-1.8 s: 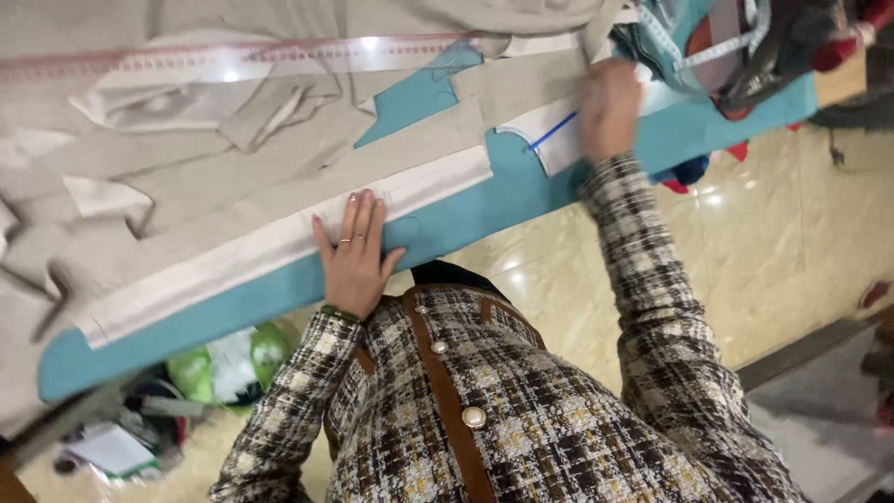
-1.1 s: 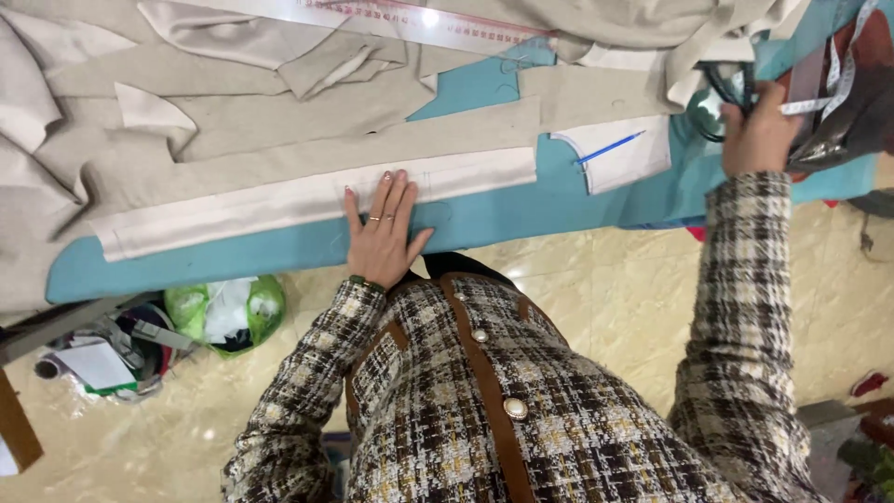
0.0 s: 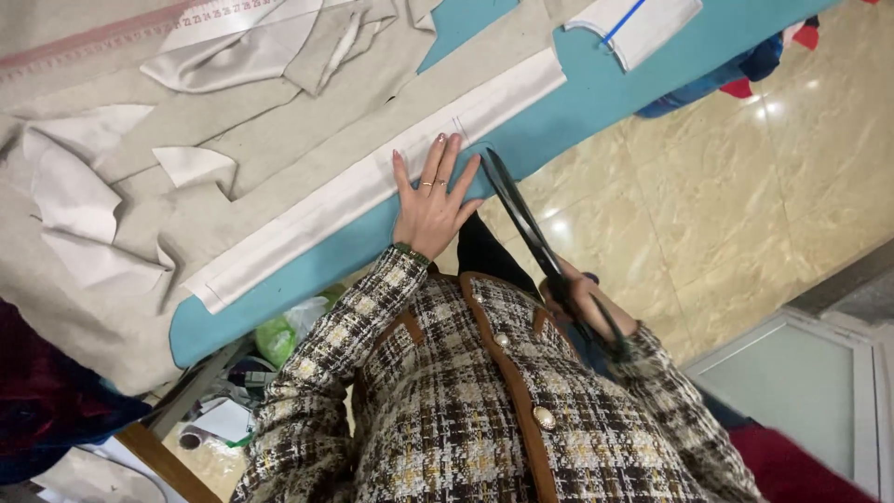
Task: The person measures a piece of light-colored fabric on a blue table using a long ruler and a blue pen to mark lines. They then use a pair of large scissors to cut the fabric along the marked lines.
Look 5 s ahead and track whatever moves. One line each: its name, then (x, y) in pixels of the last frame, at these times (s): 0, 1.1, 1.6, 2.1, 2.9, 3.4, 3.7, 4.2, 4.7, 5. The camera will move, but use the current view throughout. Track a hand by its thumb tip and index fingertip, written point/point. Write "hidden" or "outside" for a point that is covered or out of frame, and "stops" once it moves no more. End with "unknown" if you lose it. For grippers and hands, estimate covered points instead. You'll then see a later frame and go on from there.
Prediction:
large black tailor's scissors: (548, 260) (508, 158) (541, 74) (576, 57) (560, 66) (543, 70) (545, 75) (544, 75) (543, 75) (523, 91)
long pale satin fabric strip: (332, 210) (332, 210) (332, 210) (332, 210) (360, 218) (354, 215) stops
left hand: (486, 194)/(482, 152) (471, 154)/(426, 121) (492, 123)/(465, 101) (482, 183)/(479, 165) (474, 133)/(483, 140) stops
right hand: (582, 271)/(539, 241) (520, 169)/(497, 166) (572, 63)/(544, 97) (605, 46)/(579, 81) (592, 54)/(543, 75) (573, 70)/(527, 78) (568, 76)/(523, 81) (565, 73)/(523, 83) (559, 78)/(527, 86) (541, 97)/(514, 98)

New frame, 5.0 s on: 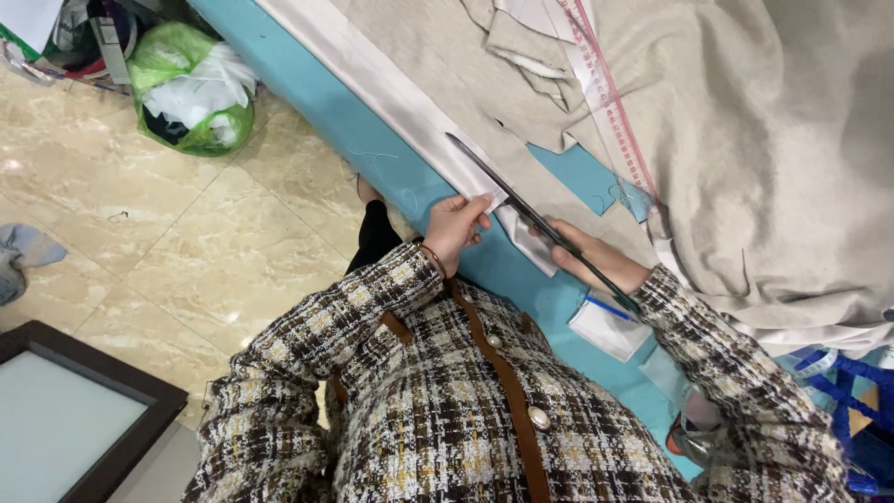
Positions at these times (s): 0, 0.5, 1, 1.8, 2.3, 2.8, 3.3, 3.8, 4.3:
large black tailor's scissors: (542, 225) (529, 207) (508, 185) (476, 150) (480, 150) (447, 116) (440, 114) (406, 84) (409, 91)
long pale satin fabric strip: (377, 84) (377, 85) (366, 76) (353, 70) (341, 59) stops
left hand: (492, 196)/(489, 213) (494, 196)/(493, 210) (497, 198)/(496, 211) (499, 201)/(498, 214) (500, 202)/(498, 213) (346, 64)/(316, 11) (323, 46)/outside (323, 46)/outside (331, 51)/outside
right hand: (543, 241)/(531, 223) (536, 222)/(528, 230) (506, 203)/(512, 205) (470, 165)/(489, 177) (481, 161)/(492, 176) (444, 133)/(453, 132) (435, 131)/(443, 140) (404, 106)/(420, 117) (404, 103)/(418, 121)

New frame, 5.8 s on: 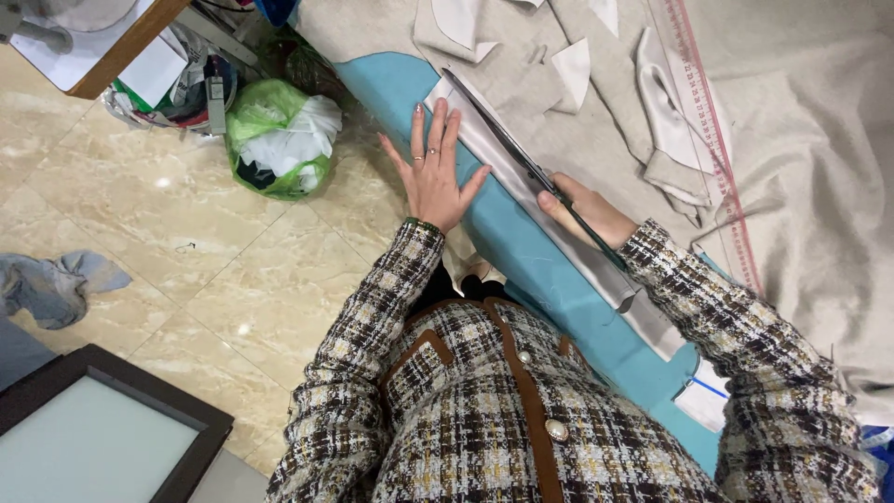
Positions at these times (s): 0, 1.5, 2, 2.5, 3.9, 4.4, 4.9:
large black tailor's scissors: (538, 175) (440, 311) (394, 285) (385, 174) (382, 266) (491, 327) (707, 431)
long pale satin fabric strip: (524, 193) (524, 193) (524, 193) (524, 193) (560, 184) (547, 191) (635, 204)
left hand: (492, 164)/(458, 110) (434, 129)/(429, 70) (422, 97)/(431, 76) (435, 80)/(428, 77) (446, 100)/(462, 73) (514, 165)/(542, 177) (612, 183)/(626, 181)
right hand: (533, 189)/(535, 191) (432, 330)/(424, 293) (390, 308)/(390, 266) (369, 199)/(371, 188) (368, 287)/(363, 256) (472, 343)/(463, 302) (677, 420)/(674, 428)

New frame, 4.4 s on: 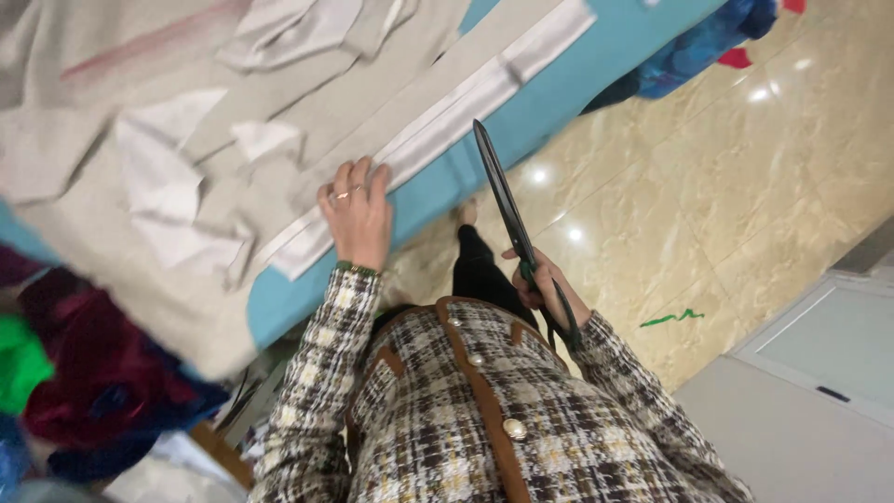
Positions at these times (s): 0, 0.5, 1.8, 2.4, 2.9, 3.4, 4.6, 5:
large black tailor's scissors: (524, 249) outside hidden outside outside outside outside (391, 141)
long pale satin fabric strip: (398, 165) (408, 95) hidden hidden outside (395, 135) (362, 254) (369, 262)
large beige fabric sheet: (237, 91) (237, 91) (237, 91) outside outside outside stops
left hand: (372, 192)/(384, 167) (388, 107)/(387, 93) unknown
right hand: (540, 266)/(502, 257) outside (392, 25)/outside (376, 121)/(355, 74) outside outside outside (441, 93)/(449, 123)

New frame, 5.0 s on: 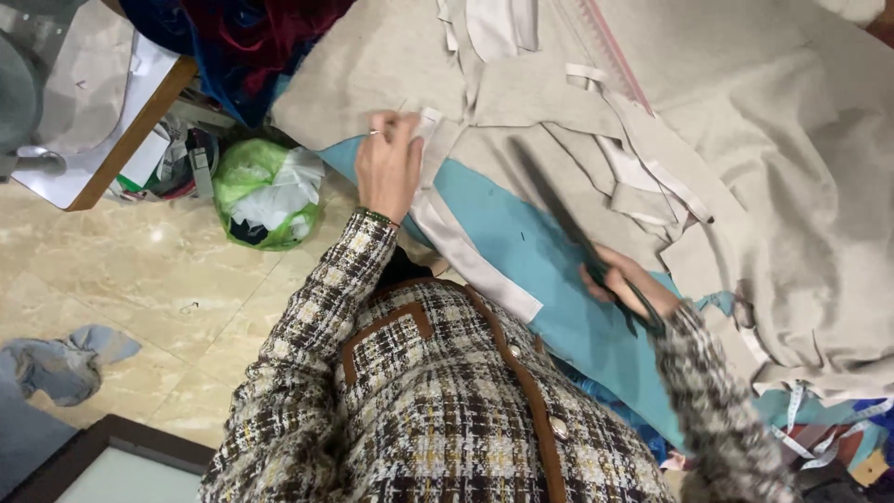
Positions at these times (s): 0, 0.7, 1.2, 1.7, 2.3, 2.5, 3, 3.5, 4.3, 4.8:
large black tailor's scissors: (587, 249) (569, 175) (579, 172) (586, 183) (582, 183) (581, 184) (584, 188) (581, 187) (577, 183) (574, 180)
left hand: (422, 138)/(415, 123) (445, 156)/(435, 109) (460, 177)/(456, 143) (408, 155)/(410, 123) (445, 159)/(447, 150) (448, 153)/(449, 157) (456, 157)/(462, 155) (460, 162)/(454, 143) (458, 166)/(444, 147) (457, 166)/(443, 145)
right hand: (612, 268)/(576, 272) (578, 202)/(556, 175) (591, 201)/(566, 174) (612, 202)/(573, 185) (611, 209)/(571, 185) (606, 214)/(569, 183) (607, 225)/(578, 186) (595, 221)/(569, 183) (592, 219)/(571, 181) (580, 211)/(565, 181)

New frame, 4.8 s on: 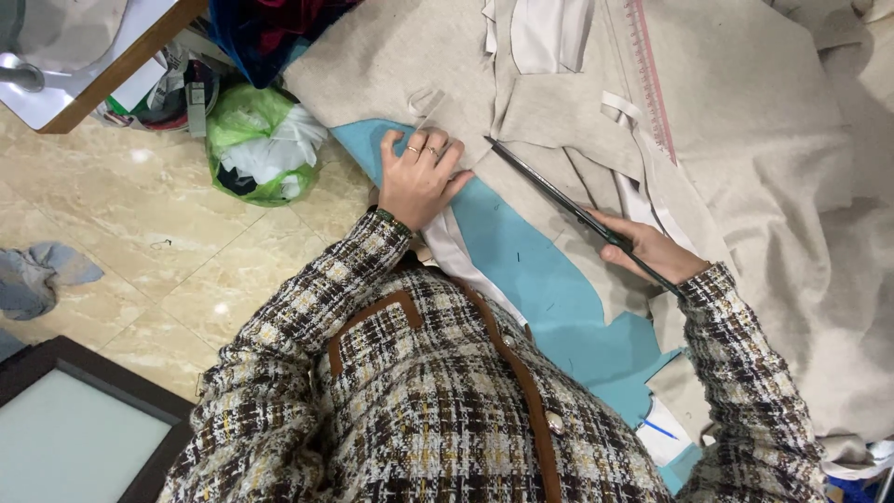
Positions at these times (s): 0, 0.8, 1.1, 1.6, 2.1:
large black tailor's scissors: (590, 222) (586, 246) (592, 227) (597, 218) (593, 231)
long pale satin fabric strip: (444, 240) (452, 234) (452, 239) (454, 239) (459, 252)
left hand: (468, 169)/(458, 145) (473, 175)/(461, 143) (474, 178)/(461, 145) (475, 180)/(464, 146) (473, 215)/(470, 176)
right hand: (584, 246)/(575, 208) (602, 271)/(571, 232) (609, 238)/(581, 209) (603, 234)/(577, 205) (606, 258)/(588, 223)

